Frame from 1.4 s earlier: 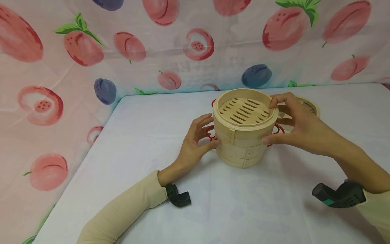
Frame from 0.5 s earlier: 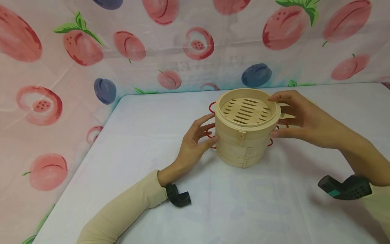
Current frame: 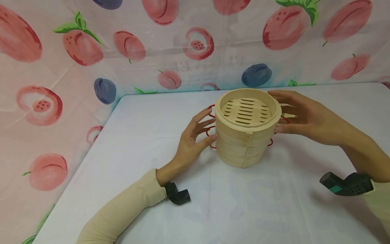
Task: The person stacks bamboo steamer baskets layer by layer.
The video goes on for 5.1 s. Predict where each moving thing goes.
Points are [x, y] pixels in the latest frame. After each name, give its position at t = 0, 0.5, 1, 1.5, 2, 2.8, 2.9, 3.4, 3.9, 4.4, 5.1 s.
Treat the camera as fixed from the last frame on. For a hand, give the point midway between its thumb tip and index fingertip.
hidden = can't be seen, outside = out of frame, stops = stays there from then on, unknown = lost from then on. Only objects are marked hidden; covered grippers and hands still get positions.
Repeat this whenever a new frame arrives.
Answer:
left hand: [214, 124] [216, 124] [215, 126] [214, 126] [216, 127] [220, 129] stops
right hand: [273, 112] [274, 111] [274, 111] [274, 111] [274, 111] [279, 108] [284, 105] [306, 93] [315, 97] [310, 114] [308, 122]

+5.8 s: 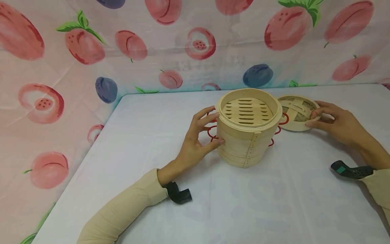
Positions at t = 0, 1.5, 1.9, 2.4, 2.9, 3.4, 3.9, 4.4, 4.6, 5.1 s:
woven bamboo steamer lid: [298, 113] [310, 87] [307, 80] [303, 71] [291, 74] [279, 84] [269, 91] [260, 98] [258, 99] [255, 101]
right hand: [309, 120] [330, 94] [329, 90] [329, 81] [316, 83] [304, 93] [295, 98] [286, 104] [284, 105] [282, 109]

